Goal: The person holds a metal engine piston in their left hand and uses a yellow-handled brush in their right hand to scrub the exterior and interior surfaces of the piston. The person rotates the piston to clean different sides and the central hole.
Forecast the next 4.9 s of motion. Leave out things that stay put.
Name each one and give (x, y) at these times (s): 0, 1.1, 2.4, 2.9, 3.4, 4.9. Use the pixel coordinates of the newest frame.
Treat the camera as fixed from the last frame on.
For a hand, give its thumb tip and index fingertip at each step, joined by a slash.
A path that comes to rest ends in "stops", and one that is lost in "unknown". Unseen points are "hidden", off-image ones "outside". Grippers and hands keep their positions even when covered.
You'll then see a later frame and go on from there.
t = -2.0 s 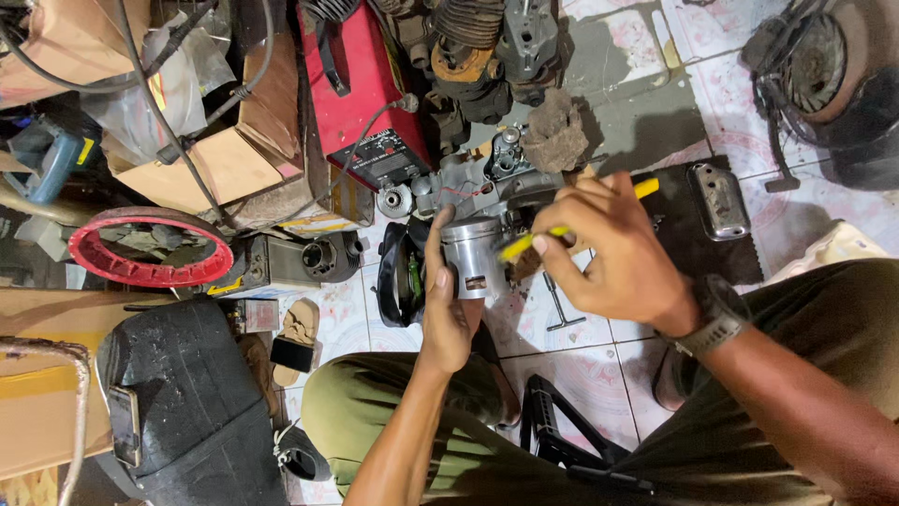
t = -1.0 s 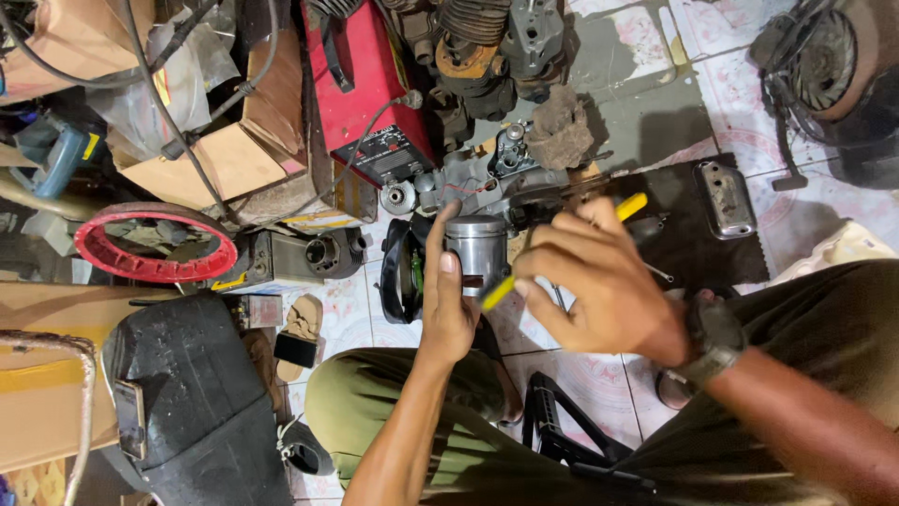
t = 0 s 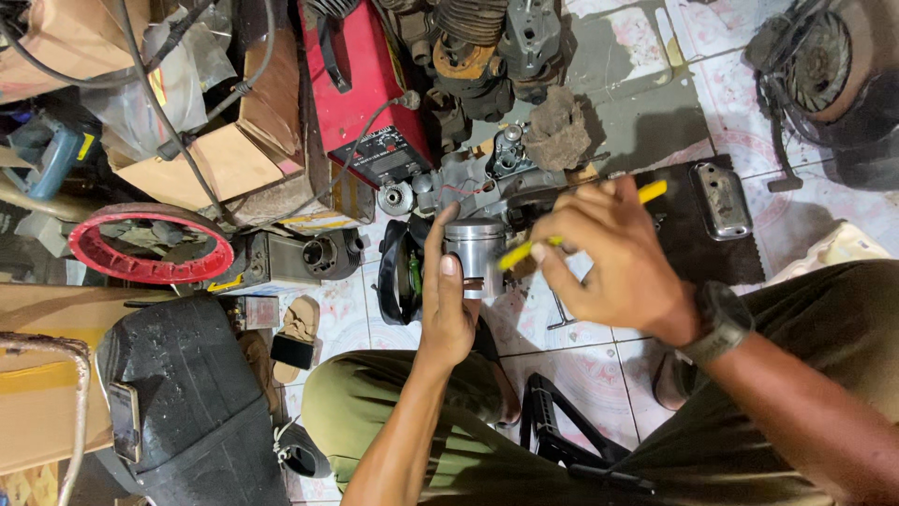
yellow-handled brush: (579, 226) (580, 229) (565, 248) (562, 257) (563, 259) (581, 226)
left hand: (443, 258)/(446, 205) (430, 251)/(449, 204) (438, 246)/(461, 202) (427, 259)/(431, 204) (420, 270)/(414, 213) (434, 268)/(430, 214)
right hand: (541, 245)/(535, 246) (539, 243)/(534, 249) (523, 274)/(518, 275) (518, 280)/(517, 285) (518, 287)/(515, 289) (539, 246)/(531, 245)

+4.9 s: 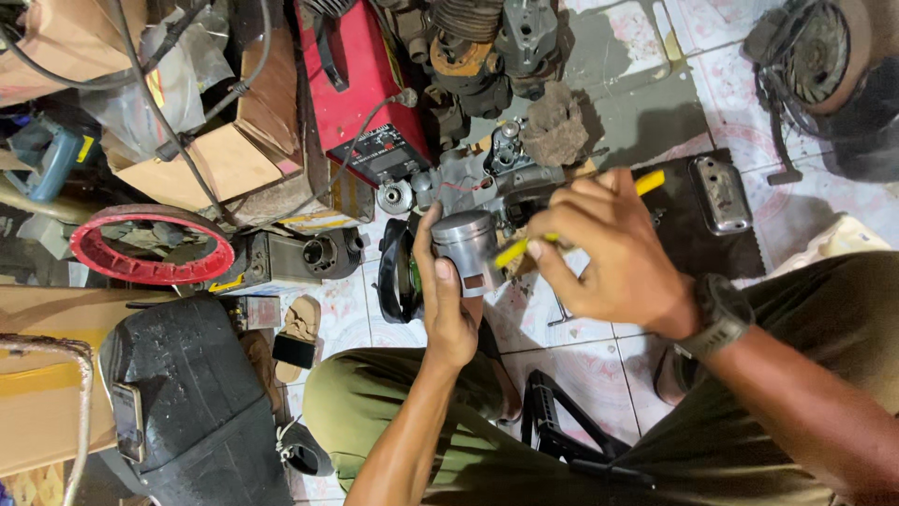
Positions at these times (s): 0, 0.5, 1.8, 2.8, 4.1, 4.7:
yellow-handled brush: (576, 221) (576, 216) (569, 228) (568, 235) (566, 239) (574, 220)
left hand: (430, 265)/(426, 211) (504, 288)/(422, 207) (516, 282)/(432, 210) (513, 280)/(428, 203) (507, 278)/(420, 206) (504, 281)/(410, 206)
right hand: (535, 241)/(526, 241) (542, 237)/(536, 237) (534, 252)/(525, 251) (530, 258)/(520, 260) (529, 262)/(519, 265) (542, 241)/(530, 239)

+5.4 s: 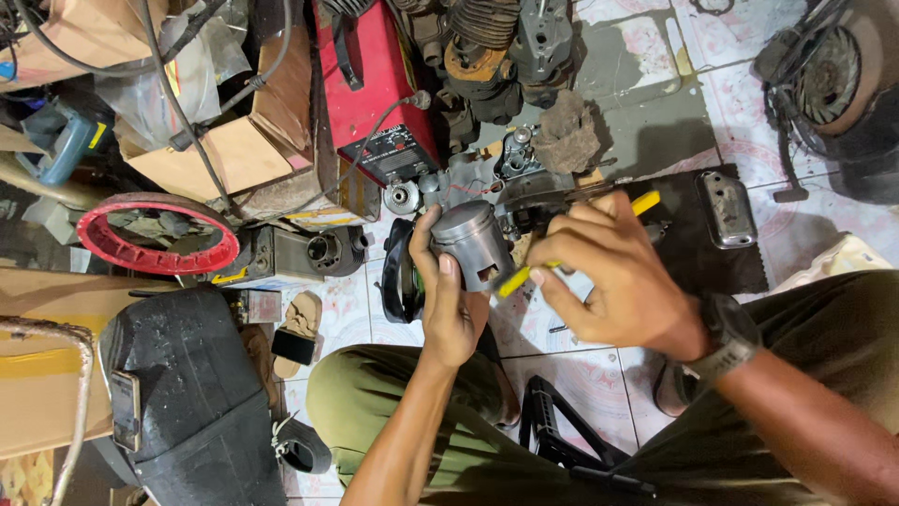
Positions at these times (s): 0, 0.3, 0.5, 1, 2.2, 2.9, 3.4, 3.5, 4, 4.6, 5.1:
silver metal engine piston: (473, 245) (471, 242) (474, 241) (469, 240) (469, 243) (464, 254) (500, 231) (508, 229) (527, 217) (524, 212) (514, 219)
yellow-handled brush: (577, 245) (583, 234) (576, 244) (585, 232) (574, 242) (577, 247) (631, 234) (639, 235) (667, 222) (653, 222) (641, 220)
left hand: (435, 260)/(427, 210) (435, 256)/(421, 211) (443, 260)/(425, 216) (439, 264)/(416, 224) (434, 262)/(416, 222) (418, 252)/(436, 209) (450, 221)/(480, 174) (456, 218)/(490, 170) (481, 204)/(514, 151) (480, 201)/(516, 161) (469, 207)/(504, 166)
right hand: (537, 270)/(525, 268) (547, 258)/(536, 256) (536, 265)/(528, 270) (544, 254)/(536, 253) (531, 264)/(527, 267) (534, 268)/(551, 275) (586, 248)/(601, 257) (595, 250)/(617, 258) (626, 235)/(639, 241) (612, 241)/(622, 243) (605, 238)/(616, 240)

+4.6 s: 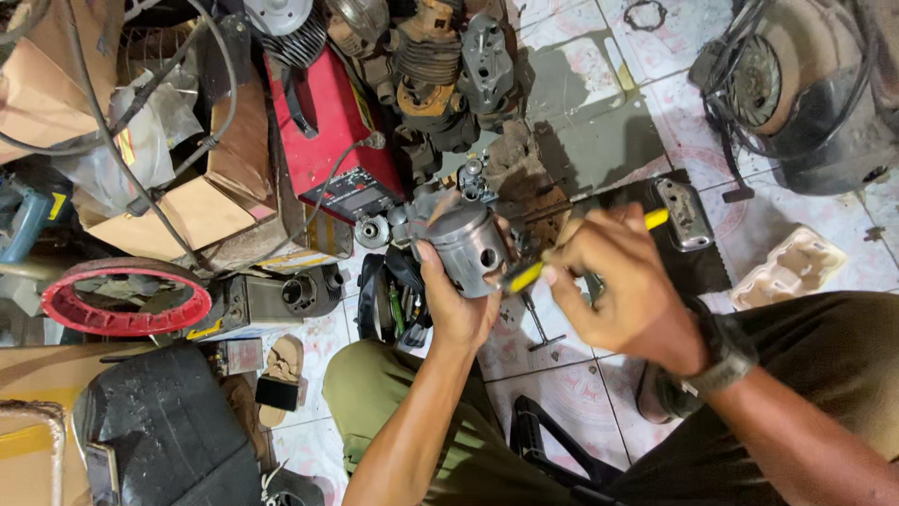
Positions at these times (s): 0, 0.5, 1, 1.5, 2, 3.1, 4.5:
silver metal engine piston: (468, 249) (459, 257) (467, 261) (461, 260) (464, 262) (469, 265) (478, 264)
yellow-handled brush: (584, 250) (573, 250) (576, 252) (564, 260) (562, 266) (561, 272) (573, 262)
left hand: (422, 244)/(457, 200) (412, 251)/(445, 206) (437, 264)/(441, 227) (410, 262)/(436, 220) (431, 271)/(435, 230) (432, 272)/(443, 233) (459, 274)/(458, 220)
right hand: (550, 271)/(559, 273) (542, 270)/(552, 271) (544, 271)/(556, 271) (531, 286)/(541, 282) (529, 287)/(538, 291) (520, 293)/(538, 304) (533, 284)/(542, 288)

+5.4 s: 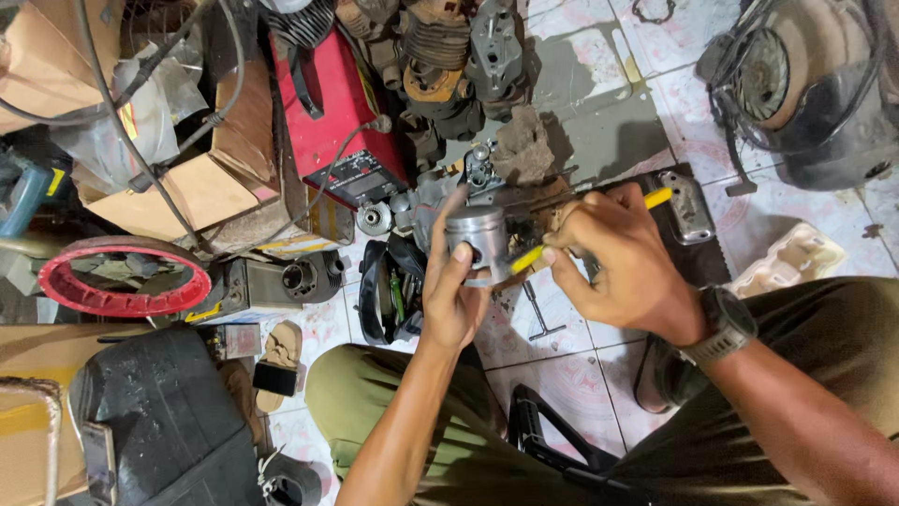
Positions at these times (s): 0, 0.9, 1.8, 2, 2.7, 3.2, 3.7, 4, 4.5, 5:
yellow-handled brush: (589, 232) (573, 252) (572, 248) (572, 251) (579, 241) (572, 249) (572, 252) (572, 253) (584, 235) (591, 227)
left hand: (464, 248)/(465, 189) (466, 247)/(460, 203) (460, 250)/(440, 207) (459, 250)/(439, 207) (450, 252)/(428, 209) (458, 256)/(433, 208) (443, 261)/(430, 211) (436, 259)/(427, 210) (447, 254)/(429, 215) (460, 248)/(429, 218)
right hand: (551, 251)/(568, 253) (535, 274)/(547, 274) (534, 267)/(550, 271) (533, 267)/(545, 272) (544, 263)/(553, 266) (537, 272)/(546, 275) (531, 275)/(542, 279) (532, 274)/(543, 281) (550, 257)/(552, 258) (553, 247)/(565, 250)

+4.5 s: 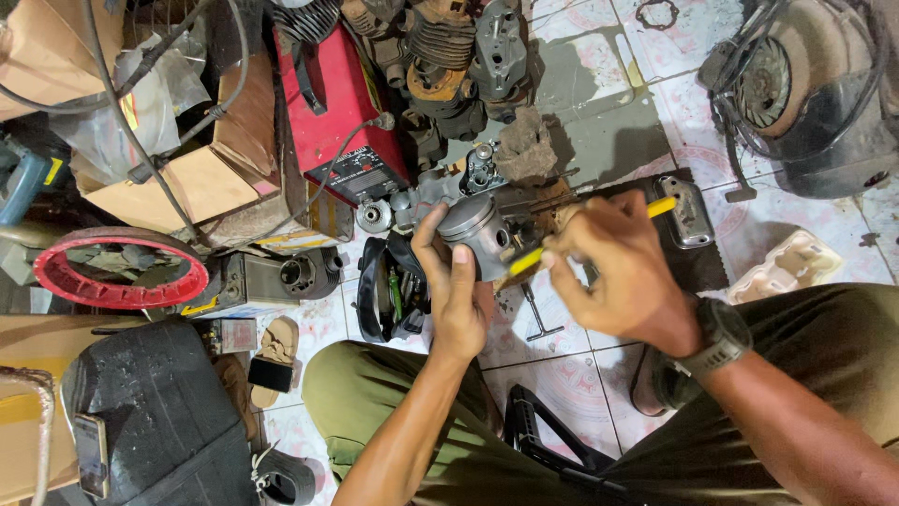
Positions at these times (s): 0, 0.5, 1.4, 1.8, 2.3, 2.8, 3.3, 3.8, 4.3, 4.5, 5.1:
yellow-handled brush: (589, 236) (595, 228) (594, 229) (575, 244) (574, 250) (585, 239) (596, 228) (594, 231) (582, 244) (577, 248) (575, 250)
left hand: (451, 252)/(434, 213) (464, 247)/(433, 216) (444, 236)/(453, 196) (456, 235)/(455, 196) (461, 238)/(453, 201) (457, 238)/(451, 204) (460, 240)/(452, 203) (462, 237)/(454, 204) (466, 236)/(459, 201) stops
right hand: (554, 257)/(557, 258) (558, 247)/(569, 250) (555, 247)/(564, 246) (536, 268)/(546, 271) (532, 272)/(544, 281) (544, 259)/(554, 264) (555, 246)/(568, 249) (551, 250)/(562, 255) (540, 264)/(552, 272) (537, 269)/(548, 277) (533, 269)/(545, 277)

